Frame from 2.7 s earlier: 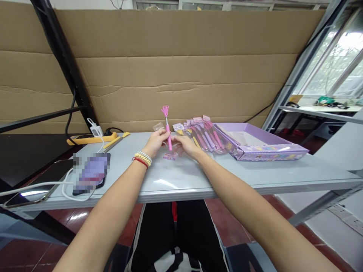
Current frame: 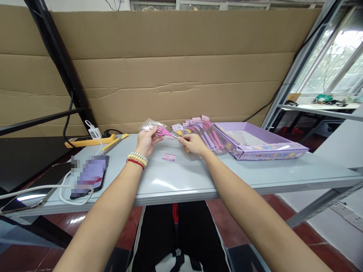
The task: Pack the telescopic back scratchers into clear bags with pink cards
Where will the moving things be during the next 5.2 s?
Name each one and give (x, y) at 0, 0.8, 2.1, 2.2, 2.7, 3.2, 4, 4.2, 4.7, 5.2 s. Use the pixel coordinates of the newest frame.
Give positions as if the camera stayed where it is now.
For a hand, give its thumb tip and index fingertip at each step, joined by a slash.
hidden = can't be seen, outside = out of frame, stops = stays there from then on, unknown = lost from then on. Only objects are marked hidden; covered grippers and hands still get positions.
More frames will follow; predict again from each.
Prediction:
pink back scratcher: (173, 136) (163, 130) (155, 131) (156, 130) (154, 128) (160, 133) (162, 134) (157, 132) (159, 132) (162, 131)
clear plastic bag: (154, 127) (152, 126) (144, 126) (145, 125) (150, 126) (158, 132) (160, 132) (155, 132) (158, 131) (160, 129)
left hand: (158, 126)/(158, 129) (170, 134)/(167, 134) (161, 128)/(160, 132) (166, 130)/(165, 134) (168, 132)/(168, 136) (172, 139)/(172, 142) (171, 140)/(170, 140) (165, 138)/(165, 139) (166, 136)/(166, 136) (171, 139)/(170, 137)
right hand: (177, 138)/(183, 146) (173, 137)/(177, 140) (174, 143)/(175, 138) (173, 145)/(176, 139) (172, 145)/(177, 143) (172, 151)/(172, 139) (172, 153)/(169, 136) (174, 149)/(169, 136) (171, 155)/(166, 141) (170, 154)/(170, 150)

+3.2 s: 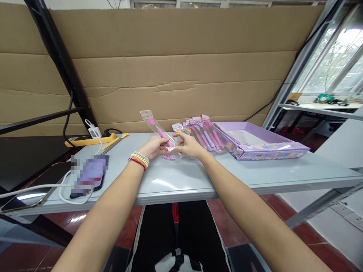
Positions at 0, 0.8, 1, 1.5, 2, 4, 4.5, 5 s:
pink back scratcher: (159, 132) (161, 133) (156, 132) (159, 131) (162, 130) (148, 122) (164, 124) (169, 129)
clear plastic bag: (158, 131) (160, 131) (155, 131) (158, 130) (160, 128) (147, 119) (166, 118) (173, 122)
pink card: (168, 158) (168, 158) (168, 158) (168, 158) (168, 158) (168, 158) (169, 154) (178, 137)
left hand: (171, 138)/(172, 142) (171, 139)/(170, 140) (165, 137)/(165, 138) (166, 135)/(166, 135) (171, 138)/(170, 136) (158, 136)/(155, 131) (160, 141)/(162, 135) (161, 144)/(164, 139)
right hand: (172, 151)/(172, 139) (172, 153)/(169, 135) (174, 148)/(169, 136) (171, 154)/(166, 140) (170, 153)/(170, 149) (170, 149)/(173, 147) (168, 160)/(171, 153) (180, 138)/(178, 134)

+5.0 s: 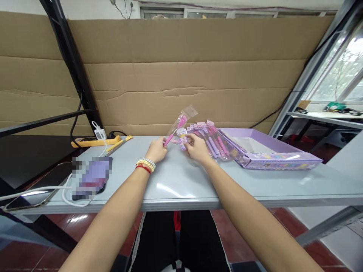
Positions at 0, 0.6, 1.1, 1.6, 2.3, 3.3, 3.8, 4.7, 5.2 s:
pink back scratcher: (174, 133) (166, 128) (166, 129) (168, 131) (172, 133) (176, 136) (180, 140) stops
clear plastic bag: (178, 127) (169, 125) (169, 125) (171, 127) (175, 130) (181, 133) (185, 138) (188, 138) (188, 137)
pink card: (183, 142) (174, 161) stops
pink card: (175, 141) (175, 141) (172, 140) (176, 137) (185, 132) (199, 131) (201, 134) (211, 129) (211, 128)
left hand: (165, 148)/(168, 143) (160, 146)/(161, 141) (158, 147)/(160, 142) (159, 147)/(162, 143) (159, 148)/(162, 142) (160, 148)/(164, 143) (163, 149)/(168, 146) stops
right hand: (185, 143)/(182, 139) (180, 147)/(179, 148) (173, 145)/(171, 141) unknown

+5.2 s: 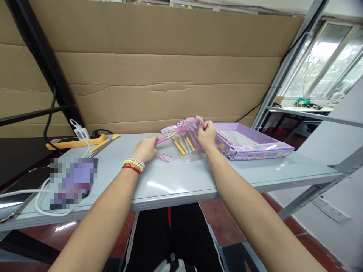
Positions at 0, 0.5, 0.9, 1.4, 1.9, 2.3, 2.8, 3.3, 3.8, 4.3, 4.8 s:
pink card: (200, 123) (199, 124) (198, 125) (194, 125) (193, 126) (192, 126) (191, 126) (192, 125) (199, 125) stops

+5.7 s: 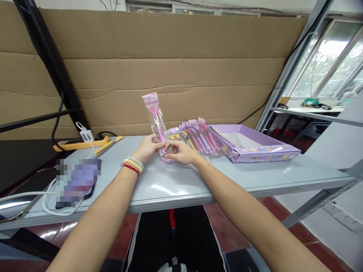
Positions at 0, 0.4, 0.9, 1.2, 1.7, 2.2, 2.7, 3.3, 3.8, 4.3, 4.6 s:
pink back scratcher: (158, 128) (160, 133) (164, 131) (179, 133) (180, 139) stops
clear plastic bag: (157, 124) (158, 129) (161, 126) (178, 131) (179, 138) stops
pink card: (150, 99) (149, 110) (150, 107) (173, 115) (173, 127) stops
yellow scratcher handle: (103, 147) (103, 147) (103, 147) (103, 147) (103, 147) (103, 147) (103, 147) (103, 147) (103, 147) (120, 143) (131, 140)
left hand: (170, 143)/(164, 139) (174, 147)/(166, 146) (174, 143)/(171, 141) (168, 143)/(166, 143) (167, 151)/(168, 152) (167, 151)/(167, 152) (166, 152)/(166, 153) (154, 145)/(155, 145) (129, 144)/(119, 143) unknown
right hand: (165, 157)/(166, 153) (162, 157)/(173, 154) (171, 147)/(178, 150) (179, 143)/(184, 146) (178, 144)/(182, 144) (177, 146)/(184, 139) (171, 148)/(179, 138) (192, 124)/(194, 139) (186, 128)/(190, 141) (183, 129)/(187, 143) (183, 128)/(187, 143)

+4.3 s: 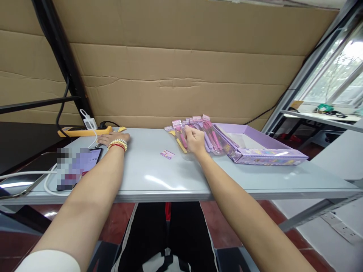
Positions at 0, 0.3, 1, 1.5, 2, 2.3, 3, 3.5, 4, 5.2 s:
yellow claw with metal shaft: (114, 135) (116, 135) (168, 126) (187, 128) (193, 126) (191, 126) (190, 127) (192, 125) (193, 126) (197, 137)
yellow scratcher handle: (121, 133) (132, 131) (162, 126) (167, 122) (160, 128) (157, 132) (163, 133) (162, 131) (165, 134) (183, 144)
right hand: (186, 124)/(189, 139) (186, 123)/(189, 139) (183, 125)/(187, 139) (189, 119)/(188, 128) (204, 121)/(202, 124) (203, 122)/(200, 124) (200, 116)/(199, 125) (204, 115)/(201, 125) (199, 116)/(199, 126) (220, 118)/(213, 128)

